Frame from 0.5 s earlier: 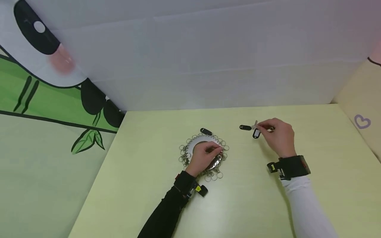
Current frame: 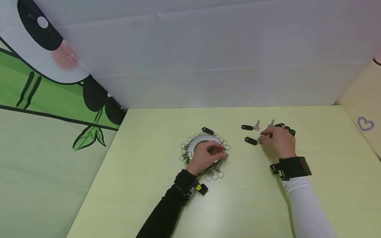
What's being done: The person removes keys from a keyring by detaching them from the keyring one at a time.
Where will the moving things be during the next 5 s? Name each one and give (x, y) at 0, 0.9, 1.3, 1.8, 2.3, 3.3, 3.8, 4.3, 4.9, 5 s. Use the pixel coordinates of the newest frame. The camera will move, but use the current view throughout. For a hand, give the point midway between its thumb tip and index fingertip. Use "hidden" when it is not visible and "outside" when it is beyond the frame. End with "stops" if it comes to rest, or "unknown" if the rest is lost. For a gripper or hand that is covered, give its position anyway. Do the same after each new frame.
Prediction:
round metal key organizer disc with small rings: (205, 153) (211, 144) (214, 145) (206, 146) (204, 147) (202, 149) stops
silver key with black tag: (208, 132) (231, 138) (234, 142) (237, 145) (236, 147) (230, 152) (227, 152) (228, 155) stops
left hand: (220, 152) (214, 156) (215, 161) (210, 157) (215, 149) (221, 148) (221, 148) (220, 150) stops
right hand: (255, 136) (238, 135) (220, 141) (225, 148) (222, 147) stops

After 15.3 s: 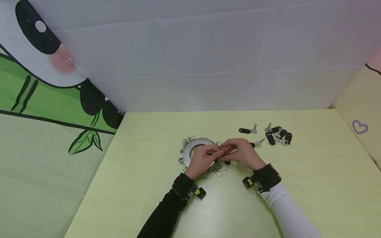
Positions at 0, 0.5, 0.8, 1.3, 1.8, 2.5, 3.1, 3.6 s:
silver key with black tag: (227, 161) (228, 160) (228, 159) (230, 162) (228, 155) (234, 148) (259, 127) (258, 134)
left hand: (217, 154) (218, 155) (217, 155) (218, 154) (218, 157) (220, 157) (223, 163) (226, 164)
right hand: (214, 153) (215, 153) (216, 151) (215, 153) (216, 155) (228, 143) (255, 126) (255, 135)

